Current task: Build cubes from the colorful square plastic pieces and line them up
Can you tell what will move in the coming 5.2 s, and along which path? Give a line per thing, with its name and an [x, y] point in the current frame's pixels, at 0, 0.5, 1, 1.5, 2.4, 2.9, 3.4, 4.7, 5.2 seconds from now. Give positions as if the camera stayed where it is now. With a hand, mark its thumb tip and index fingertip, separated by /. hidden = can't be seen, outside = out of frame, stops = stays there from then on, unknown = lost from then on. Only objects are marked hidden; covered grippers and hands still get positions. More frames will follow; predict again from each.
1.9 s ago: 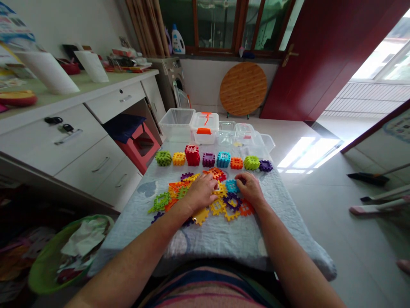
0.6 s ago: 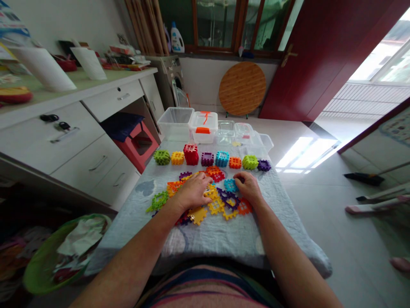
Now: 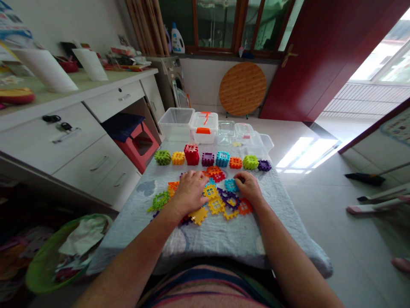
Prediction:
yellow lattice square piece: hidden [213, 183] [214, 184] [214, 184] [214, 184] [212, 183] [213, 183] [173, 153] [178, 154]
left hand: [206, 198]/[207, 184] [210, 186]/[212, 186] [199, 187]/[198, 177] [214, 190]/[217, 175] [215, 190]/[216, 178] [211, 190]/[213, 174] [213, 190]/[213, 177] [172, 161]/[176, 145] [176, 159]/[183, 148]

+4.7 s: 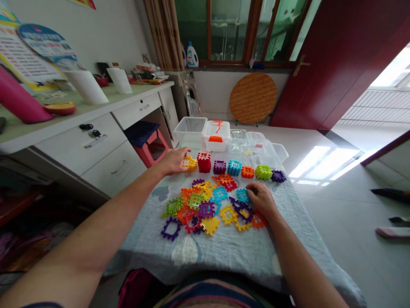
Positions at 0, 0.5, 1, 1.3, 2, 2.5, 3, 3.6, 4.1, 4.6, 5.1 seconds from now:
left hand: [186, 168]/[190, 153] [189, 166]/[195, 155] [192, 167]/[198, 157] [191, 167]/[197, 151] [196, 194]/[196, 189] [220, 190]/[224, 184] [222, 194]/[227, 189] [222, 202]/[221, 201] [220, 200]/[220, 202] [221, 202]/[223, 196] [229, 201]/[231, 192]
right hand: [249, 191]/[246, 191] [249, 191]/[246, 191] [250, 191]/[246, 191] [250, 191]/[246, 190] [250, 194]/[245, 189] [248, 194]/[244, 189] [250, 195]/[245, 193] [251, 196]/[248, 195] [255, 189]/[251, 184] [247, 193]/[246, 186] [244, 198]/[244, 185]

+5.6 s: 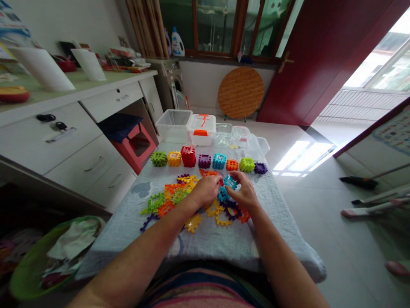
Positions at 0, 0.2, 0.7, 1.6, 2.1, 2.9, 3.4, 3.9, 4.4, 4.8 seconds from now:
light blue square piece: [230, 181] [227, 187] [220, 191] [232, 184] [232, 184] [222, 155] stops
orange lattice square piece: [211, 177] [211, 177] [211, 177] [211, 177] [211, 177] [211, 177] [211, 177] [211, 177] [212, 177] [227, 182]
left hand: [220, 186]/[225, 182] [205, 180]/[210, 179] [168, 180]/[166, 178] [168, 182]/[167, 180] stops
right hand: [227, 186]/[229, 175] [222, 190]/[225, 177] [216, 193]/[220, 179] [229, 189]/[233, 174] [229, 189]/[233, 182] [221, 161]/[222, 152] [219, 164]/[220, 152] [220, 161]/[221, 149] [214, 182]/[211, 174] [231, 189]/[226, 178]

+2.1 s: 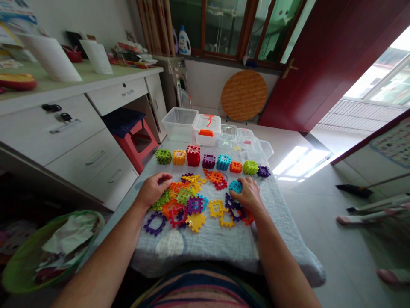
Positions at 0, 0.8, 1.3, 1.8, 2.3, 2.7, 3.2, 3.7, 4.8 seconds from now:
light blue square piece: [236, 186] [227, 156] stops
orange lattice square piece: [217, 178] [217, 178] [217, 178] [217, 178] [217, 177] [231, 183] [233, 182] [232, 185] hidden
left hand: [172, 181]/[172, 179] [172, 181]/[171, 179] [171, 181]/[171, 180] [171, 181]/[171, 180] [173, 183]/[172, 180] [173, 183]/[173, 181] [177, 206]/[180, 184] [166, 215]/[181, 190] [182, 184]/[183, 186]
right hand: [232, 191]/[237, 184] [226, 162]/[227, 153] [223, 165]/[224, 153] [225, 162]/[226, 151] [218, 183]/[216, 175] [234, 190]/[230, 180] [233, 190]/[232, 177] [229, 192]/[226, 177] [230, 182]/[225, 181]

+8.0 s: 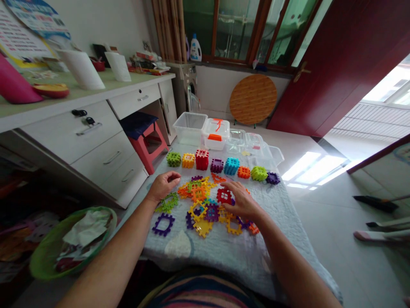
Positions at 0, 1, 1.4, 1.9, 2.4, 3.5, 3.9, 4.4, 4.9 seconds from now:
red lattice square piece: [224, 196] [202, 151] stops
orange square piece: [254, 228] [254, 228] [254, 228] [254, 228] [254, 228] [254, 222] [253, 205] [255, 205] [257, 204]
right hand: [225, 203]/[220, 186] [203, 157]/[200, 144] [213, 154]/[213, 141] [245, 204]/[242, 193] [241, 196]/[245, 184] [251, 232]/[250, 216] [252, 210]/[250, 196] [255, 202]/[253, 206] [255, 209]/[255, 200]

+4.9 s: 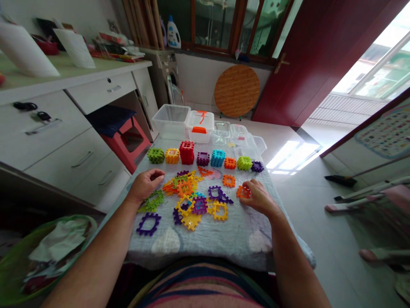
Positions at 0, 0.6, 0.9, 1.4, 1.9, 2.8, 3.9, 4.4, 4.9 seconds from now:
orange lattice square piece: [229, 181] [229, 181] [228, 180] [231, 161] stops
orange square piece: [243, 192] [230, 178] [229, 178] [232, 158] stops
dark purple square frame piece: [149, 224] [149, 224] [149, 224] [149, 224] [149, 224] [149, 224] [149, 222] [194, 190] [210, 195]
dark purple square frame piece: [215, 193] [215, 193] [215, 193] [215, 193] [215, 193] [225, 183] [225, 185] stops
left hand: [165, 177]/[164, 176] [165, 177]/[164, 176] [165, 177]/[164, 176] [164, 177]/[164, 176] [165, 177]/[164, 176] [165, 178]/[164, 176] [152, 217]/[155, 218] [193, 188]/[194, 191] [197, 197]/[200, 195]
right hand: [241, 197]/[242, 189] [227, 185]/[227, 178] [227, 186]/[227, 179] [231, 165]/[232, 157] [230, 167]/[228, 156] [228, 177]/[227, 182] [231, 180]/[229, 181] [232, 180]/[229, 181] [218, 187]/[216, 182]

